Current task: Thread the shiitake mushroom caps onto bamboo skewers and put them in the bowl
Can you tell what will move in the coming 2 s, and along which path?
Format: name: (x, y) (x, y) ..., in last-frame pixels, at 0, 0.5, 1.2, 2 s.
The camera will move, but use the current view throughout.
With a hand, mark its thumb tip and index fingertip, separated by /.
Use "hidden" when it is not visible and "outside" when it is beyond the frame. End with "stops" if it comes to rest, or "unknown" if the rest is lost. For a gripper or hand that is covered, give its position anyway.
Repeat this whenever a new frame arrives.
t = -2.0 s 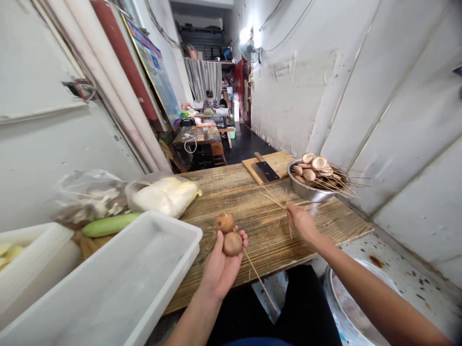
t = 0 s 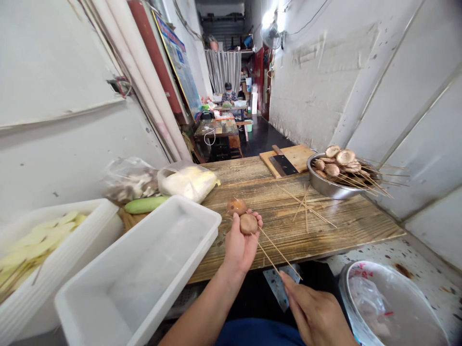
skewer with two shiitake caps: (245, 219) (250, 222) (258, 227) (257, 239)
left hand: (239, 213)/(248, 212) (244, 217)/(255, 215) (242, 220)/(264, 218) (233, 214)/(250, 212)
right hand: (293, 294)/(278, 274) (295, 295)/(278, 272) (293, 283)/(281, 275) unknown

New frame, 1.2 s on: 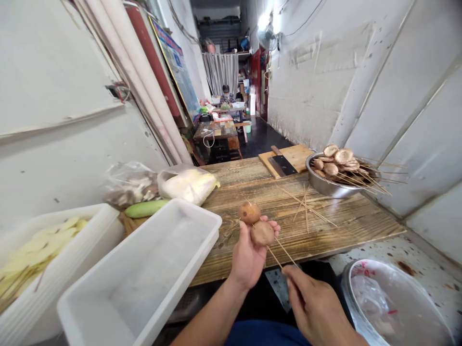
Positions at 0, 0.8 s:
skewer with two shiitake caps: (258, 228) (258, 240)
left hand: (242, 221)/(264, 219) (233, 216)/(250, 214)

